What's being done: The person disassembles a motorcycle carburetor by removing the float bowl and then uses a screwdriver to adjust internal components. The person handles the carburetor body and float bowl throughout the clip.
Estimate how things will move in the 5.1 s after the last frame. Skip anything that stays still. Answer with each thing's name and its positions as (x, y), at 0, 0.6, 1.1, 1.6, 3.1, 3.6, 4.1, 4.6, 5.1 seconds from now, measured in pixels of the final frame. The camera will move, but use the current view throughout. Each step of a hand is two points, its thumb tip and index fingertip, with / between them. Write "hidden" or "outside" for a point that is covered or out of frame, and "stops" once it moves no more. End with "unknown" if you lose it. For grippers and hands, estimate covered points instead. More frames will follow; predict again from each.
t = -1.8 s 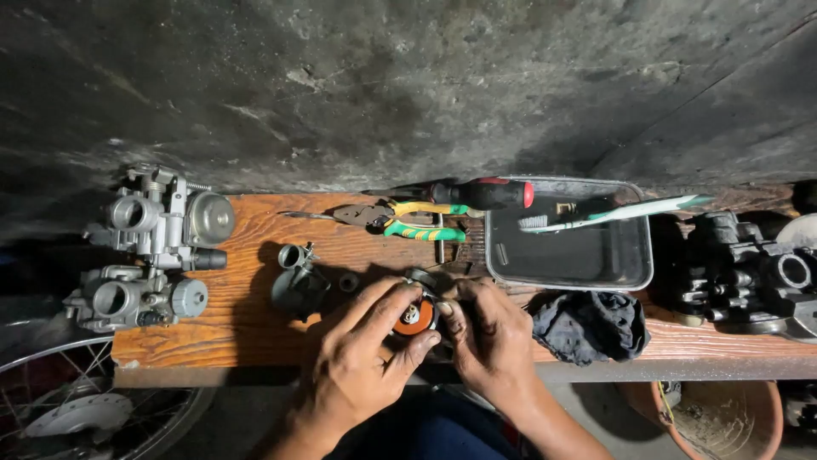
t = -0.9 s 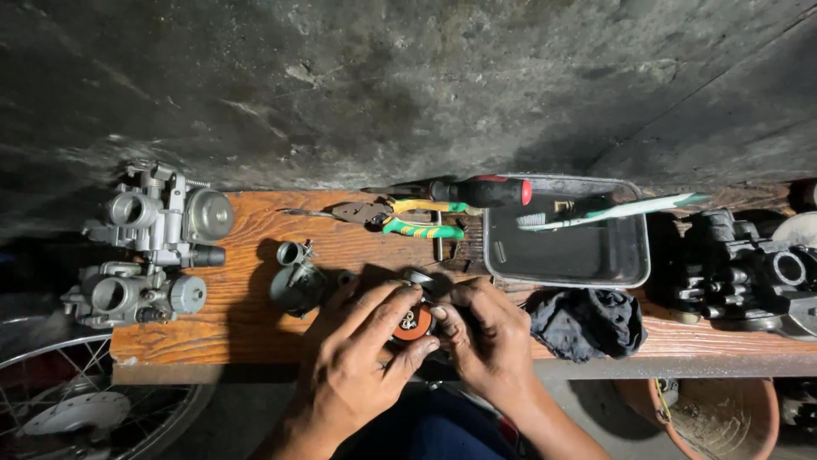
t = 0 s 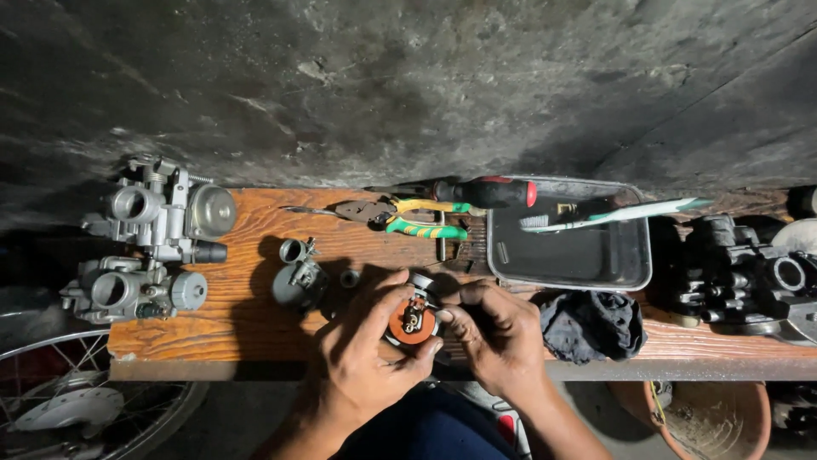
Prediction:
grey metal float bowl: (299, 277) (299, 277) (299, 277) (299, 277) (299, 277) (295, 279) (321, 310) (336, 315) (334, 321)
left hand: (432, 332)/(408, 290) (434, 336)/(412, 291) (436, 338)/(411, 287) (442, 344)/(397, 288) (360, 362)/(316, 305) (321, 294)/(272, 258) (285, 328)/(287, 320) (303, 339)/(301, 326) (312, 348)/(316, 294)
right hand: (441, 311)/(443, 302) (436, 308)/(443, 310) (438, 310)/(445, 311) (460, 337)/(462, 317) (462, 347)/(464, 328) (465, 344)/(467, 328) stops

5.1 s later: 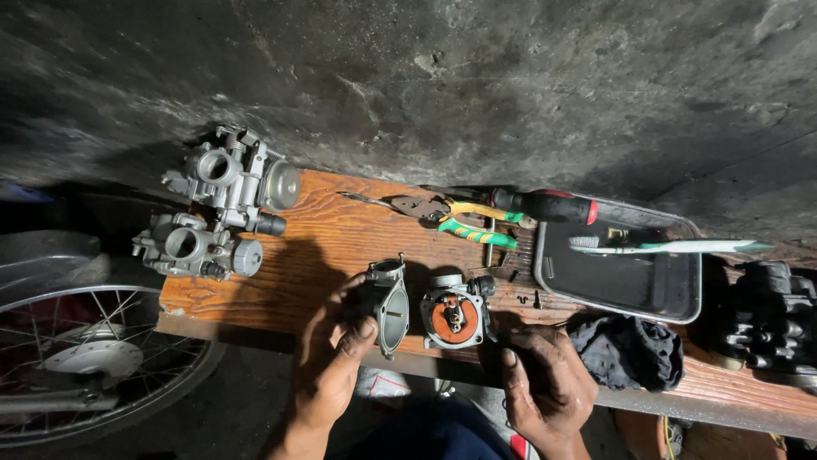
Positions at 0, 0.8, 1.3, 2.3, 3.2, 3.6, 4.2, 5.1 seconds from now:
grey metal float bowl: (386, 307) (420, 311) (456, 320) (466, 319) stops
left hand: (367, 328)/(370, 279) (435, 343)/(398, 284) (467, 353)/(447, 290) (473, 343)/(461, 288) (449, 351)/(432, 289) (448, 349)/(432, 286) (447, 344)/(436, 295) (444, 344)/(438, 289)
right hand: (513, 352)/(516, 339) (520, 354)/(521, 342) (523, 354)/(521, 340) (518, 352)/(520, 336) (481, 355)/(496, 332) stops

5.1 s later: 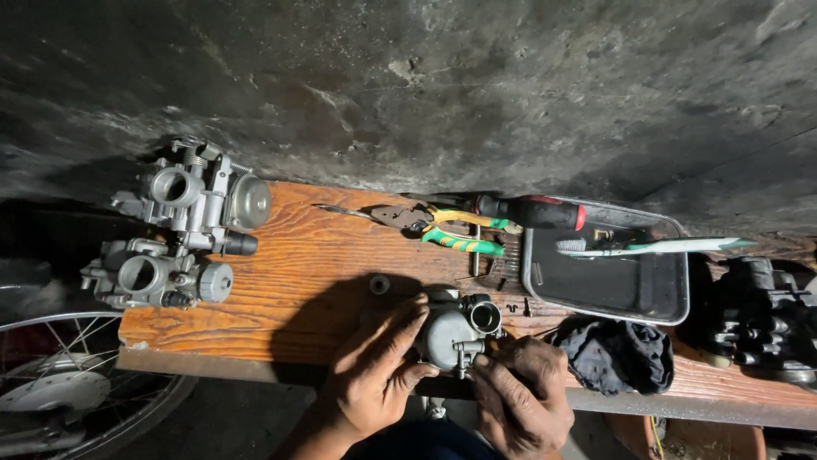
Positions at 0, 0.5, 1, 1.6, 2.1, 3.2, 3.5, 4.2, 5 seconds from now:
right hand: (476, 376)/(485, 356) (473, 377)/(482, 361) (476, 388)/(484, 362) (517, 302)/(524, 287) (497, 320)/(503, 281) (478, 363)/(490, 355) (478, 363)/(485, 353) (472, 374)/(481, 348) (497, 317)/(502, 281)

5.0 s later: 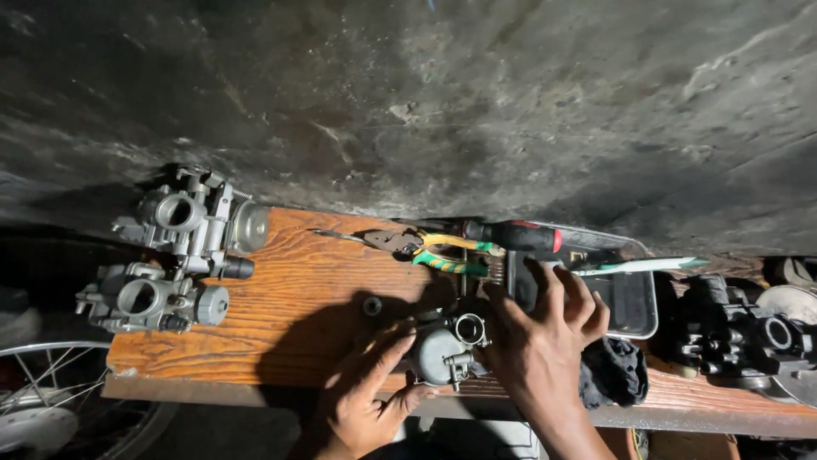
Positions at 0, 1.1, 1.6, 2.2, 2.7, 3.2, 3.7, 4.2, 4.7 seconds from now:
carburetor body with orange float: (437, 345) (429, 348) (436, 352) (449, 359) (448, 359) (447, 360) (449, 357) (436, 344) (443, 344)
grey metal float bowl: (447, 353) (444, 353) (451, 359) (467, 372) (462, 372) (461, 371) (462, 367) (462, 335) (459, 353)
left hand: (437, 389)/(410, 335) (442, 402)/(405, 317) (453, 400)/(414, 327) (466, 406)/(448, 346) (454, 403)/(450, 345) (453, 406)/(446, 346) (461, 405)/(446, 346) (421, 367)/(428, 331) (463, 392)/(424, 331)
right hand: (485, 335)/(489, 301) (489, 328)/(487, 290) (504, 324)/(516, 313) (478, 378)/(483, 357) (463, 371)/(470, 355) (464, 374)/(464, 354) (459, 369)/(460, 352) (412, 383)/(426, 339) (499, 347)/(517, 302)

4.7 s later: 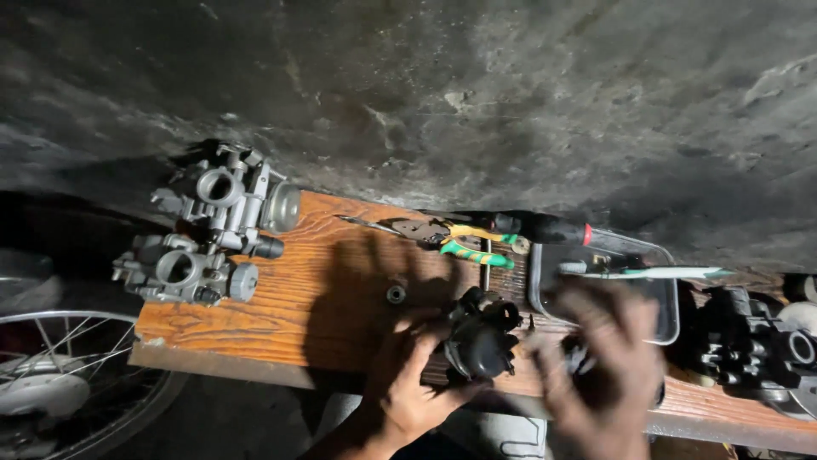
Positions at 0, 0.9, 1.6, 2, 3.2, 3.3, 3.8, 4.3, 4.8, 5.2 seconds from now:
carburetor body with orange float: (470, 335) (471, 310) (457, 285) (455, 289) (472, 292) (491, 301) stops
grey metal float bowl: (485, 345) (490, 305) (476, 280) (476, 280) (482, 281) (495, 279) stops
black and red screwdriver: (539, 227) (548, 234) (604, 235) (596, 251) (599, 238) (599, 237) (606, 245) (598, 239) (630, 224) (588, 229)
left hand: (487, 384)/(452, 321) (488, 335)/(450, 292) (473, 304)/(446, 276) (473, 305)/(448, 275) (492, 333)/(440, 255) (511, 308)/(471, 230) (527, 221)/(544, 224) (507, 222)/(504, 229) (508, 215)/(506, 202) (491, 213)/(488, 198)
right hand: (534, 339)/(552, 297) (552, 256)/(556, 218) (705, 231)/(696, 216) (700, 234)/(682, 219) (700, 235)/(687, 231) (694, 234)/(685, 230) (650, 260)/(661, 220) (655, 257)/(660, 236) (688, 249)/(696, 227) (636, 255)/(647, 226)

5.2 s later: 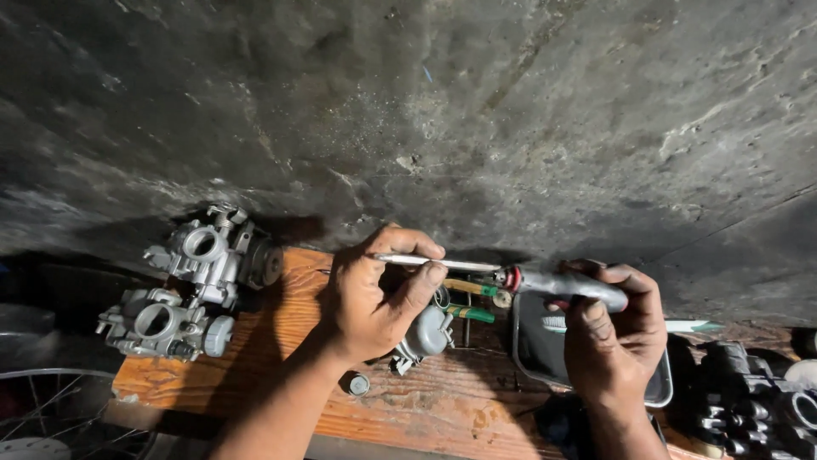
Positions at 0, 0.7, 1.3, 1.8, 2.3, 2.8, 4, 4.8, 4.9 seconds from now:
carburetor body with orange float: (407, 345) (407, 345) (407, 345) (407, 345) (396, 351) (398, 353) (412, 361) stops
grey metal float bowl: (430, 328) (430, 328) (430, 328) (430, 328) (426, 337) (426, 338) (438, 352) stops
black and red screwdriver: (536, 281) (555, 281) (549, 293) (561, 286) (557, 289) (568, 292) (568, 316) stops
left hand: (436, 267)/(435, 252) (450, 281)/(447, 271) (472, 296)/(473, 283) (433, 375)/(402, 287) (439, 364)/(396, 308) (431, 362)/(396, 314) (449, 372)/(422, 334) stops
right hand: (594, 308)/(606, 279) (618, 303)/(623, 274) (595, 315)/(619, 268) (611, 299)/(631, 269) (605, 301)/(632, 274) (623, 301)/(649, 275) (624, 314)/(651, 283) stops

